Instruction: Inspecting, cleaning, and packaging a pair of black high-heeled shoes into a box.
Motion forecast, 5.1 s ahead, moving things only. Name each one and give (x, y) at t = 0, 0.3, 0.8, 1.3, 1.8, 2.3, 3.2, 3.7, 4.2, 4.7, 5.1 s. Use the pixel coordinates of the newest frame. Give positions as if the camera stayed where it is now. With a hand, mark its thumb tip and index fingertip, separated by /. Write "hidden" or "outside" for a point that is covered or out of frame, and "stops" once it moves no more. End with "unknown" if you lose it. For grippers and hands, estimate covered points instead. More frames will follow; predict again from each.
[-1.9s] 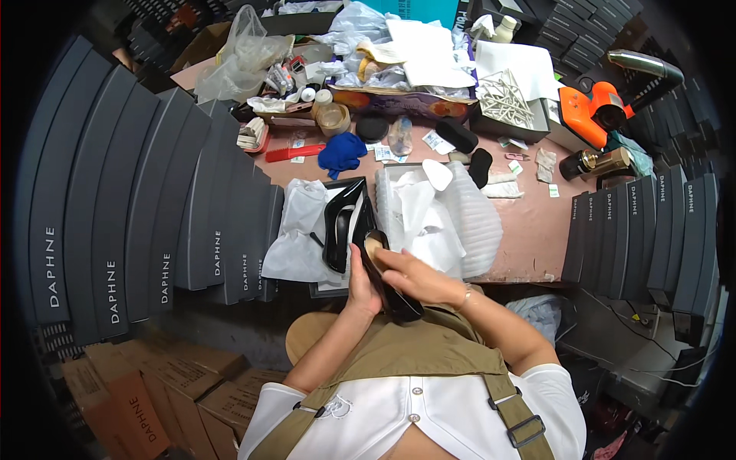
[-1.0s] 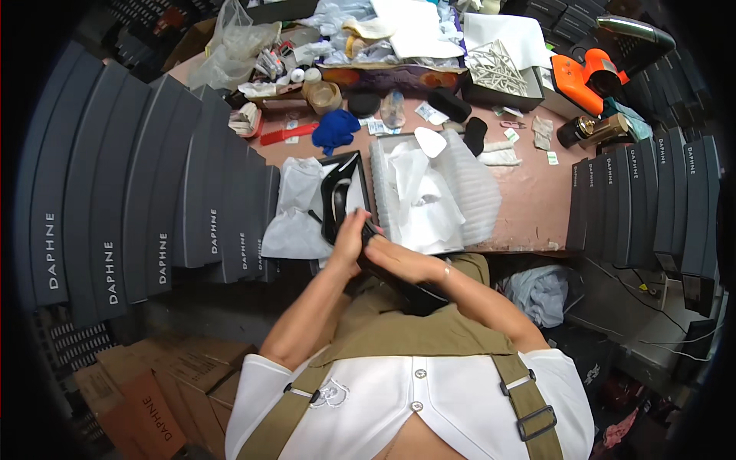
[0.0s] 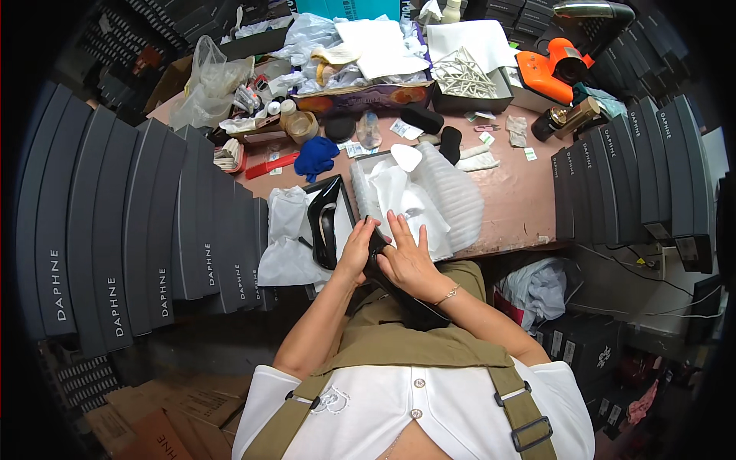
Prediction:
black patent high-heeled shoe: (397, 282) (397, 284) (401, 279) (395, 267) (379, 249) (389, 256) (388, 255) (379, 257) (392, 259) (391, 238) (339, 293)
white toe insert: (406, 156) (406, 156) (406, 156) (405, 154) (378, 244) (383, 240) (379, 233) (370, 235) (375, 231) (382, 215) hidden
left hand: (368, 218)/(380, 222) (359, 209)/(379, 209) (367, 209)/(381, 217) (356, 227)/(385, 219) (354, 236)/(378, 232) (363, 236)/(389, 237) (363, 237)/(386, 235) (357, 242)/(387, 244) (369, 240)/(387, 236) (356, 242)/(371, 232) (383, 245)/(406, 248)
right hand: (381, 261)/(388, 254) (372, 259)/(377, 251) (370, 268)/(377, 259) (417, 184)/(410, 165) (402, 253)/(396, 243) (391, 264)/(391, 259) (398, 235)/(394, 226) (417, 215)/(416, 210) (386, 254)/(382, 233) (393, 216)/(390, 178) (359, 268)/(334, 259)

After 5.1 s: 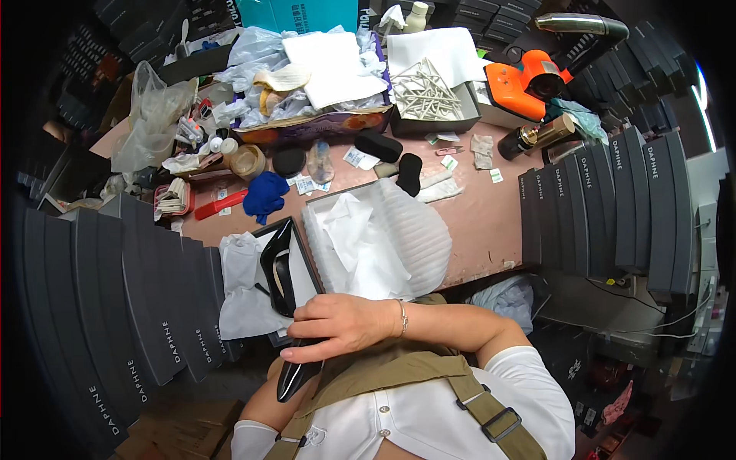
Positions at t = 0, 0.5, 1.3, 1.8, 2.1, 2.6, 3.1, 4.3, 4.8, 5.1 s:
black patent high-heeled shoe: (301, 362) (322, 293) (300, 328) (305, 346) (308, 318) (333, 306) (346, 255) (351, 259) stops
black patent high-heeled shoe: (278, 267) (278, 267) (278, 267) (278, 267) (278, 267) (278, 267) (277, 268) (335, 301) (297, 322) (330, 327)
black wiping pad: (409, 174) (409, 173) (334, 312) (319, 311) (322, 289) (350, 286) (356, 276) hidden hidden hidden
left hand: (341, 297)/(365, 297) (313, 262)/(339, 258) (292, 288)/(309, 284) (294, 291)/(312, 288) (292, 288)/(311, 288) (327, 291)/(344, 284) (275, 291)/(261, 277) (303, 302)/(312, 293) (291, 311)/(307, 298) (310, 306)/(323, 295)
right hand: (316, 351)/(290, 353) (405, 177)/(421, 162) (355, 333)/(337, 321) (335, 329)/(321, 322) (334, 316)/(315, 303) (353, 297)/(347, 276) (348, 287)/(352, 260) (337, 328)/(323, 316) (340, 342)/(329, 337) (350, 332)/(337, 322)

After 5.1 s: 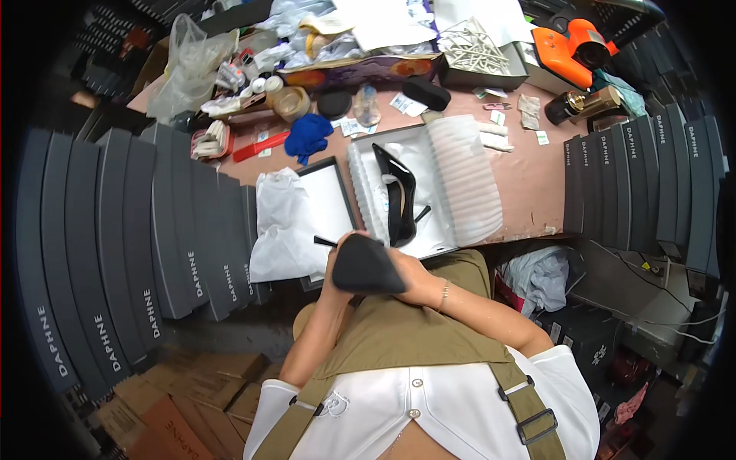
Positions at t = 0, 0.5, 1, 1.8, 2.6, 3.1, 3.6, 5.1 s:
black patent high-heeled shoe: (399, 194) (399, 194) (398, 192) (412, 213) (390, 221) (385, 237) (365, 245) (343, 272)
black patent high-heeled shoe: (367, 266) (321, 221) (328, 218) (317, 207) stops
black wiping pad: hidden (483, 139) (488, 160) stops
left hand: (347, 245)/(361, 235) (320, 241)/(343, 238) (327, 239)/(317, 228) (352, 214)/(358, 198) (344, 229)/(339, 208) (355, 224)/(379, 215) (345, 230)/(360, 223) (359, 247)/(359, 230)
right hand: (386, 274)/(373, 263) (450, 150)/(453, 124) (386, 246)/(392, 209) (467, 200)/(428, 204) (447, 215)/(410, 215) (414, 233)/(387, 238) (398, 296)/(395, 250) (400, 281)/(390, 287)

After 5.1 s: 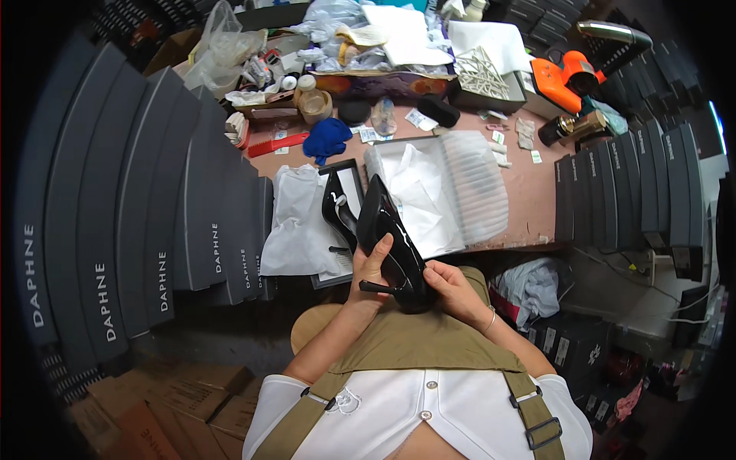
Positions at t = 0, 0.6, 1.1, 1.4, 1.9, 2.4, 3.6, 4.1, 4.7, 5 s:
black patent high-heeled shoe: (391, 245) (400, 247) (435, 230) (444, 251) (439, 237) (430, 246) (403, 250) (391, 246) stops
white cleaning rag: (500, 159) (500, 159) (500, 159) (500, 159) (498, 139) (495, 121) (363, 106) (316, 95) (328, 83) (364, 97)
clear bottle with white cap: (306, 87) (306, 87) (306, 87) (306, 87) (306, 87) (306, 87) (306, 87) (313, 84) (321, 81) (329, 68)
left hand: (389, 236)/(386, 223) (357, 217)/(350, 207) (380, 211)/(369, 186) (395, 189)/(398, 179) (395, 181)/(391, 169) (381, 192)/(383, 181) (345, 211)/(350, 203) (337, 217)/(343, 209) stops
right hand: (424, 271)/(413, 279) (431, 256)/(426, 265) (474, 245)/(458, 259) (494, 163)/(484, 170) (446, 146)/(448, 143) (504, 100)/(504, 101) (341, 84)/(335, 83) (308, 79)/(306, 75) (335, 70)/(338, 58) (373, 63)/(371, 63)

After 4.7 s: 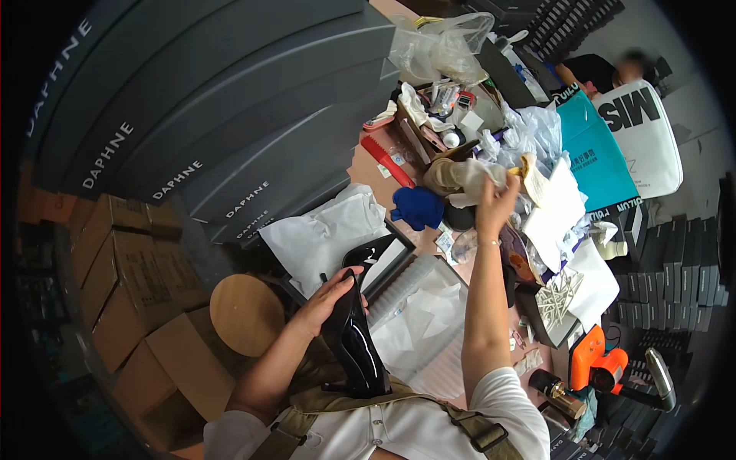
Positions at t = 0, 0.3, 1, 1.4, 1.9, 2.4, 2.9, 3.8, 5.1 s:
black patent high-heeled shoe: (355, 339) (357, 341) (355, 348) (359, 367) (361, 370) (363, 376) stops
white cleaning rag: (474, 179) (479, 217) (463, 192) (415, 402) (425, 417) (423, 412) (415, 411) (412, 412) (410, 413)
clear bottle with white cap: (471, 172) (488, 169) hidden hidden hidden hidden hidden hidden hidden
left hand: (352, 277)/(364, 271) (356, 279)/(368, 275) (354, 287)/(364, 279) (353, 297)/(361, 287) (367, 309)/(375, 296) (364, 314)/(372, 300) (370, 316)/(379, 300) (373, 319)/(381, 302) (373, 323)/(382, 304)
right hand: (490, 179)/(503, 174) (515, 206)/(514, 204) (471, 179)/(472, 174) (423, 406)/(423, 398) (389, 437)/(390, 428) (390, 445)/(386, 437) (386, 434)/(385, 428) (386, 437)/(387, 433) (385, 438)/(386, 434)

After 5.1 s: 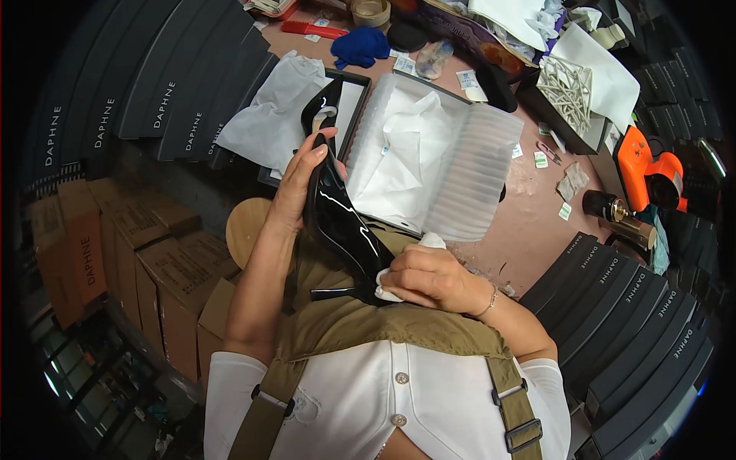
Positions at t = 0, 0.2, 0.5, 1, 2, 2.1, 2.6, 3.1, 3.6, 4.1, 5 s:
black patent high-heeled shoe: (347, 225) (349, 226) (350, 233) (347, 229) (355, 228) (350, 221) (358, 219) (359, 226) (357, 221) (365, 213) (361, 224)
white cleaning rag: (419, 253) (427, 253) (442, 232) (436, 254) (415, 210) (426, 223) (439, 245) (421, 211) (432, 249) (390, 260) (363, 198)
left hand: (322, 148)/(337, 134) (322, 148)/(337, 134) (316, 149)/(332, 135) (314, 151)/(331, 137) (331, 141)/(346, 129) (325, 135)/(342, 123) (347, 131)/(358, 127) (356, 140)/(366, 131) (348, 128)/(361, 118) (371, 130)/(377, 127) (353, 136)/(360, 139)
right hand: (399, 299)/(397, 291) (399, 300)/(397, 292) (454, 239)/(451, 235) (402, 299)/(400, 286) (404, 238)/(409, 233) (423, 242)/(427, 240) (394, 286)/(394, 277) (399, 249)/(398, 242) (402, 296)/(400, 289) (396, 264)/(387, 257) (367, 203)/(369, 195)

